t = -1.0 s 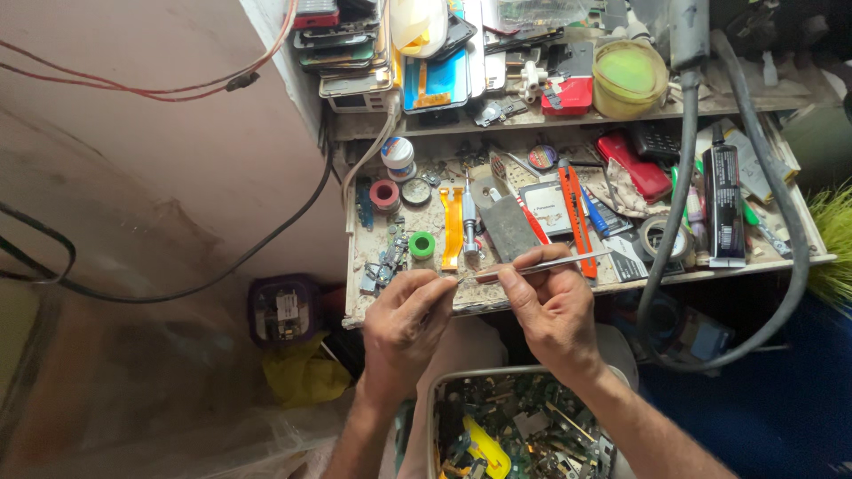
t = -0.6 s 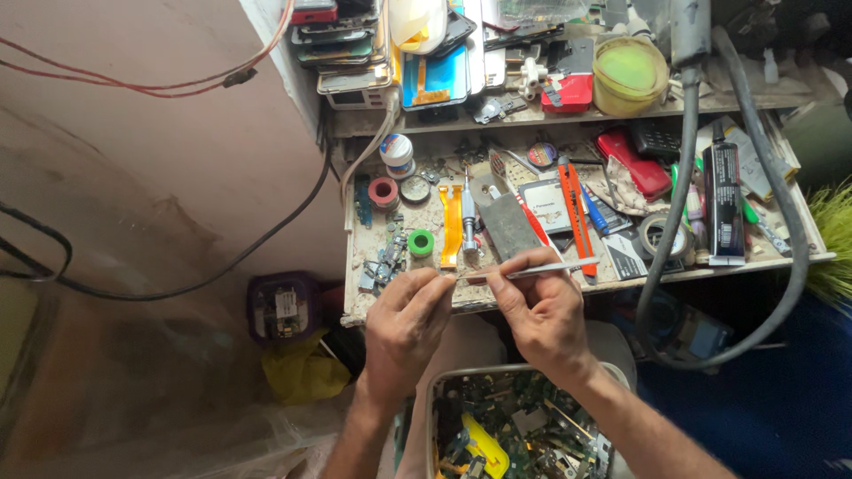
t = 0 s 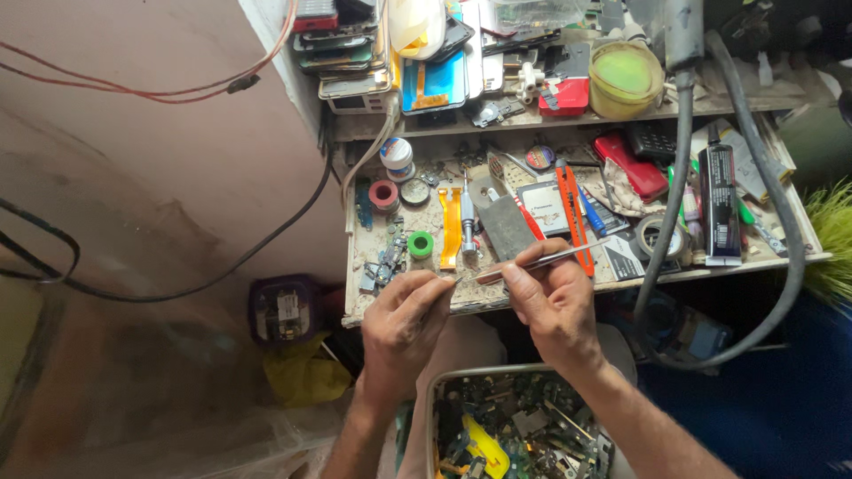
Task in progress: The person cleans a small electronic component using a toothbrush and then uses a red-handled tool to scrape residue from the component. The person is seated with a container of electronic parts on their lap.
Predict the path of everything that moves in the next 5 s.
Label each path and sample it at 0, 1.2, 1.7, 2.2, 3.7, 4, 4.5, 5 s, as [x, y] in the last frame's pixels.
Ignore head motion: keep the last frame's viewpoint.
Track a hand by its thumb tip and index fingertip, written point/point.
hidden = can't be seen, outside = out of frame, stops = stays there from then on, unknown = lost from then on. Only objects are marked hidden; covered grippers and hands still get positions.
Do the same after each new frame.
metal tweezers: [543, 261] [540, 262] [535, 272] [538, 257] [511, 256] [502, 257] [523, 260] [526, 267]
tiny electronic component: [459, 278] [458, 277] [457, 279] [457, 279] [483, 252] [477, 264] [454, 272] [450, 275]
left hand: [449, 291]/[448, 278] [448, 291]/[446, 278] [449, 291]/[446, 278] [448, 291]/[446, 279] [482, 293]/[482, 253] [473, 280]/[473, 247] [445, 285]/[440, 270] [444, 291]/[437, 277]
right hand: [510, 271]/[511, 270] [510, 273]/[515, 265] [500, 280]/[502, 273] [518, 267]/[521, 266] [497, 273]/[479, 254] [490, 278]/[474, 274] [490, 273]/[486, 252] [485, 278]/[481, 267]

